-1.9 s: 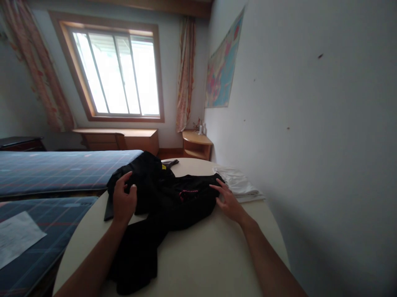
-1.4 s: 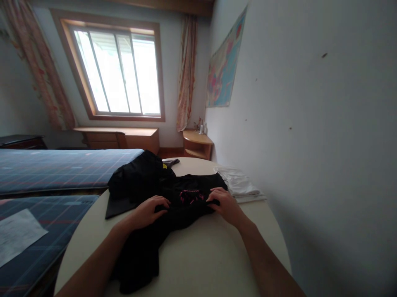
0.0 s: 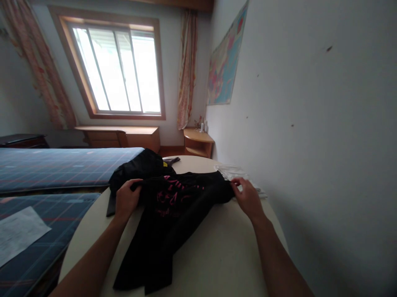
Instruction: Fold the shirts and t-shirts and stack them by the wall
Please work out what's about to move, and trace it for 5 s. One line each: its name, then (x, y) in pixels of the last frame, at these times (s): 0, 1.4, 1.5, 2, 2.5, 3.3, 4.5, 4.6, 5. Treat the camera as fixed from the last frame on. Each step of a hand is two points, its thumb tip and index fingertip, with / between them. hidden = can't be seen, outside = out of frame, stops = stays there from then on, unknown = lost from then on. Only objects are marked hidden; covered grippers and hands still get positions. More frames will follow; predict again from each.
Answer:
black t-shirt with pink lettering: (172, 213) (177, 214) (178, 211) (178, 208) (178, 204) (180, 200) (187, 237) (188, 242) (189, 243)
left hand: (141, 184)/(143, 180) (145, 186)/(144, 186) (137, 183)/(139, 182) (139, 191)/(143, 174) (146, 186)/(149, 179) (192, 219)/(192, 222) outside outside (180, 226)/(185, 219)
right hand: (231, 185)/(230, 184) (235, 184)/(233, 181) (242, 185)/(238, 181) (235, 186)/(234, 183) (245, 182)/(245, 178) (244, 180)/(244, 178) (259, 241)/(254, 241) (257, 256)/(259, 265) (234, 248)/(224, 230)

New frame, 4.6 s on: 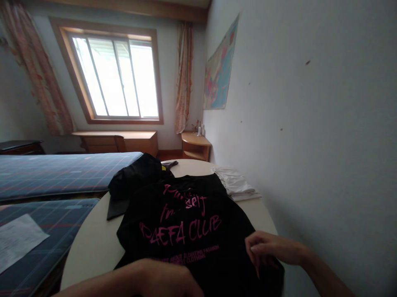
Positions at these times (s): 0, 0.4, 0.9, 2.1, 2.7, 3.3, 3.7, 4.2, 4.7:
black t-shirt with pink lettering: (186, 243) (187, 243) (188, 249) (184, 218) (184, 225) (184, 221) (186, 224) (190, 226) (190, 222)
left hand: outside (178, 227)/(183, 221) (174, 195)/(175, 196) (165, 159)/(167, 157) (153, 173)/(149, 166) (136, 158)/(138, 159) (165, 177)/(165, 169) (183, 198)/(182, 190) (190, 194)/(188, 187)
right hand: (250, 251)/(252, 260) (230, 246)/(220, 230) (216, 212)/(218, 214) (222, 156)/(220, 156) (217, 176)/(218, 171) (226, 172)/(222, 163) (207, 184)/(212, 175) (212, 186)/(211, 185) (242, 158)/(237, 161)

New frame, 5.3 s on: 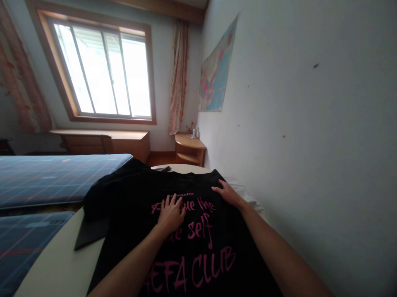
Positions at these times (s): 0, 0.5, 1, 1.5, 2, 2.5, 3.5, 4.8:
black t-shirt with pink lettering: (183, 246) (184, 245) (183, 240) (184, 242) (185, 252) (188, 255) (180, 253) (173, 255)

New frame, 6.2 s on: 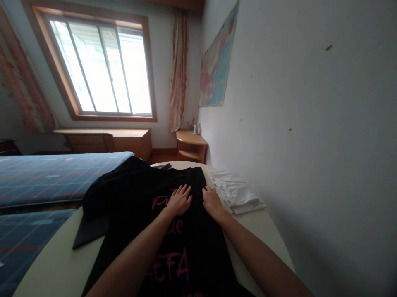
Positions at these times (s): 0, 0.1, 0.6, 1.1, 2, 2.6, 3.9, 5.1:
black t-shirt with pink lettering: (171, 247) (173, 243) (175, 241) (177, 264) (170, 277) (172, 267) (181, 270) (178, 247)
left hand: (191, 196)/(191, 187) (191, 193)/(190, 185) (193, 193)/(193, 189) (198, 248)/(202, 233) (198, 277)/(210, 280) outside outside (139, 197)/(137, 184)
right hand: (207, 197)/(202, 189) (206, 193)/(201, 186) (204, 199)/(199, 196) (214, 244)/(216, 243) outside (243, 271)/(236, 260) (220, 220)/(218, 212) (174, 196)/(178, 184)

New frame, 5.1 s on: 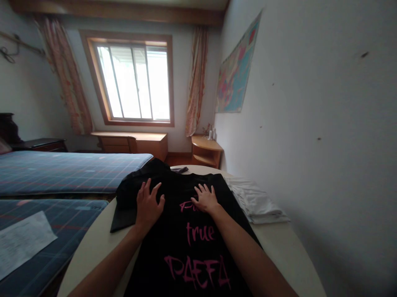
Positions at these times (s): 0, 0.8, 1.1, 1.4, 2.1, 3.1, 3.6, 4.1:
left hand: (162, 195)/(161, 184) (138, 191)/(134, 183) (139, 189)/(136, 178) (151, 193)/(156, 181) (168, 206)/(174, 202) (158, 202)/(160, 201) (163, 204)/(162, 199) (165, 206)/(162, 200)
right hand: (192, 198)/(195, 187) (190, 185)/(195, 179) (182, 190)/(187, 184) (181, 181)/(182, 182) (179, 185)/(181, 183) (185, 188)/(184, 180) (176, 201)/(180, 189) (172, 188)/(175, 187)

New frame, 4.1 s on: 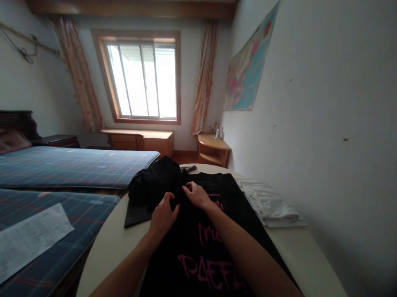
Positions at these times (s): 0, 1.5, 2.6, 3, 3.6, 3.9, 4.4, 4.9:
black t-shirt with pink lettering: (208, 247) (226, 250) (225, 235) (227, 243) (214, 232) (210, 224) (213, 229) (215, 243)
left hand: (176, 205)/(174, 199) (221, 231)/(218, 212) (222, 232)/(219, 211) (221, 229)/(217, 210) (211, 208)/(210, 195) (210, 200)/(209, 188) (201, 208)/(204, 204) (190, 240)/(189, 233)
right hand: (183, 187)/(185, 186) (214, 196)/(212, 188) (202, 180)/(199, 174) (213, 193)/(211, 188) (210, 194)/(210, 187) (210, 186)/(211, 181) (210, 207)/(209, 198) (218, 243)/(212, 224)

